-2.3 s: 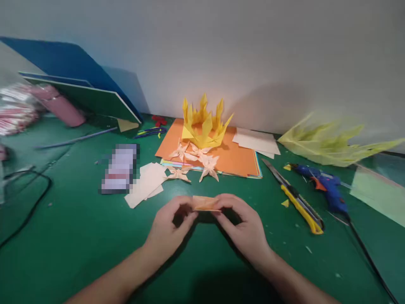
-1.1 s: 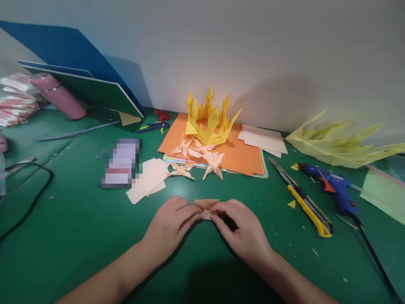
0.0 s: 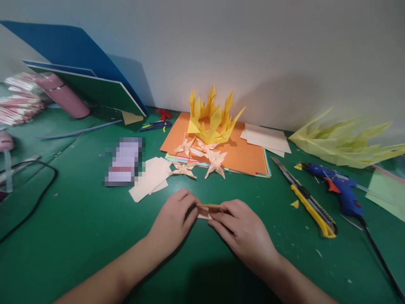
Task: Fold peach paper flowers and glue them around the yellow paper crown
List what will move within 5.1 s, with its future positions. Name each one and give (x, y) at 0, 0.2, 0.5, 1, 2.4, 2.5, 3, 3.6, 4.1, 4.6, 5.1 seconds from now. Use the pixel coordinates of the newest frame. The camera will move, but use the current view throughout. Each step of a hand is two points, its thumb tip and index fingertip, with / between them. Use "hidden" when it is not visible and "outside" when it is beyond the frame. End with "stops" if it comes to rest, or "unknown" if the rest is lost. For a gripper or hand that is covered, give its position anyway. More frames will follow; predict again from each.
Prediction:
folded peach paper: (206, 210) (206, 208) (207, 206) (206, 205) (208, 207) (208, 207) (206, 210) (206, 210) (205, 210) (208, 221) (205, 223)
left hand: (197, 205)/(200, 211) (198, 204)/(192, 215) (198, 204)/(192, 214) (196, 200)/(194, 212) (207, 227)/(208, 226) (206, 227)/(206, 228) (201, 229)/(203, 229) (194, 227)/(195, 233) (195, 215)/(182, 212) (192, 212)/(199, 218) (200, 218)/(205, 215)
right hand: (211, 218)/(209, 220) (213, 216)/(210, 218) (213, 216)/(209, 217) (213, 215)/(209, 217) (213, 219)/(208, 218) (212, 224)/(207, 219) (224, 212)/(226, 227) (215, 221)/(216, 235) (214, 221)/(216, 235) (209, 224)/(205, 213) (212, 222)/(203, 217)

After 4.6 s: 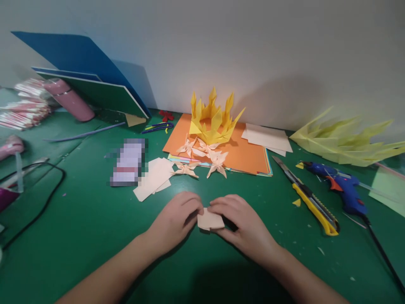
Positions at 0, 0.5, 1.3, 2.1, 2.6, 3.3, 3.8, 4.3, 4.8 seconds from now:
folded peach paper: (210, 220) (208, 222) (212, 213) (212, 211) (213, 216) (211, 213) (213, 218) (214, 211) (218, 224)
left hand: (195, 211)/(202, 217) (203, 217)/(207, 214) (207, 216)/(204, 221) (214, 213)/(202, 210) (211, 210)/(202, 210) (208, 214)/(205, 205) (207, 214)/(207, 221) (209, 209)/(202, 208) (214, 222)/(213, 218)
right hand: (212, 223)/(207, 212) (214, 220)/(206, 216) (213, 219)/(209, 220) (216, 213)/(211, 210) (220, 212)/(210, 210) (214, 213)/(217, 225) (210, 220)/(217, 231) (213, 214)/(211, 218) (218, 215)/(217, 221)

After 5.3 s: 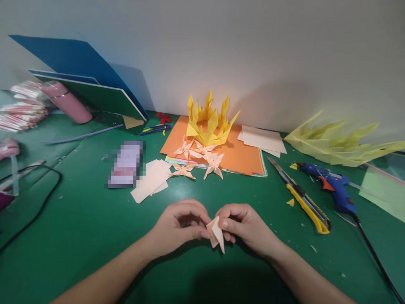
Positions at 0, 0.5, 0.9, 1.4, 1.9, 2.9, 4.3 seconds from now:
folded peach paper: (216, 232) (216, 229) (211, 223) (211, 222) (209, 224) (210, 229) (212, 232)
left hand: (211, 235)/(207, 227) (213, 220)/(205, 213) (216, 226)/(211, 208) (211, 220)/(209, 209) (211, 217)/(205, 211) (213, 220)/(204, 212) (214, 226)/(205, 215)
right hand: (219, 221)/(220, 230) (216, 222)/(218, 229) (211, 221)/(216, 223) (216, 211)/(217, 213) (209, 213)/(218, 224) (211, 215)/(214, 224) (211, 213)/(216, 227)

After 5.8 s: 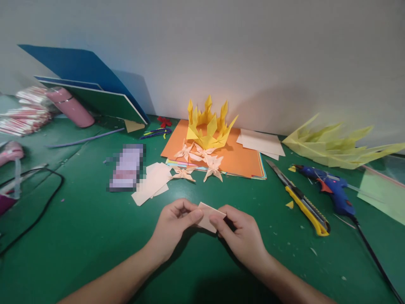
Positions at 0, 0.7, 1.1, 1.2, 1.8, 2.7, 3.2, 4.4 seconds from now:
folded peach paper: (210, 218) (204, 225) (205, 225) (206, 229) (202, 220) (201, 200) (204, 204) (204, 210)
left hand: (205, 211)/(194, 218) (202, 208)/(202, 216) (203, 211)/(202, 219) (206, 215)/(204, 223) (199, 206)/(193, 217) (210, 196)/(200, 188) (203, 209)/(202, 193) (200, 205)/(194, 199)
right hand: (212, 215)/(219, 232) (207, 218)/(218, 237) (208, 219)/(209, 228) (211, 217)/(210, 222) (222, 208)/(222, 207) (213, 200)/(211, 200) (208, 209)/(211, 203) (218, 212)/(210, 205)

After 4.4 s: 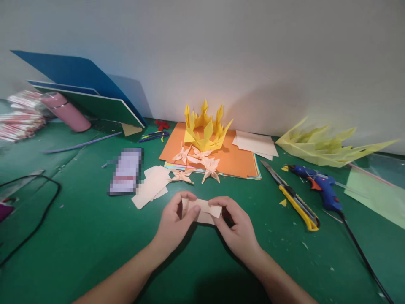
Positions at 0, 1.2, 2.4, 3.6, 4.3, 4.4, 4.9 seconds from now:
folded peach paper: (202, 211) (207, 219) (209, 221) (207, 218) (209, 225) stops
left hand: (199, 207)/(193, 201) (206, 212)/(197, 198) (205, 215)/(197, 202) (202, 215)/(193, 205) (203, 211)/(208, 211) (204, 213)/(208, 216) (203, 215)/(206, 218)
right hand: (216, 213)/(209, 207) (213, 211)/(214, 211) (212, 212)/(213, 212) (213, 213)/(211, 216) (214, 213)/(214, 210) (215, 214)/(213, 212) (214, 216)/(210, 216)

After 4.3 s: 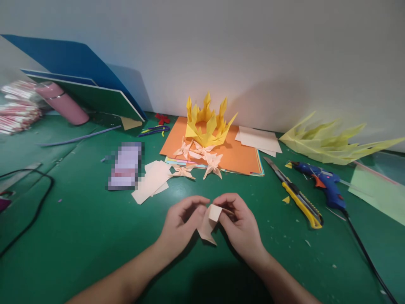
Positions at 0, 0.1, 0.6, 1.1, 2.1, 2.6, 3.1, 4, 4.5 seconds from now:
folded peach paper: (210, 221) (210, 223) (209, 223) (209, 223) (209, 224) (210, 223) (212, 226) (212, 210) (211, 211)
left hand: (205, 207)/(210, 207) (206, 209)/(209, 212) (205, 211)/(208, 214) (207, 212)/(207, 216) (206, 210)/(207, 214) (205, 208)/(208, 213) (210, 210)/(205, 215) (224, 226)/(202, 195) (214, 222)/(202, 199)
right hand: (216, 209)/(216, 206) (217, 210)/(215, 208) (216, 212)/(212, 212) (215, 213)/(213, 214) (216, 211)/(211, 215) (219, 213)/(212, 212) (219, 216)/(212, 216) (220, 203)/(228, 200) (214, 207)/(224, 190)

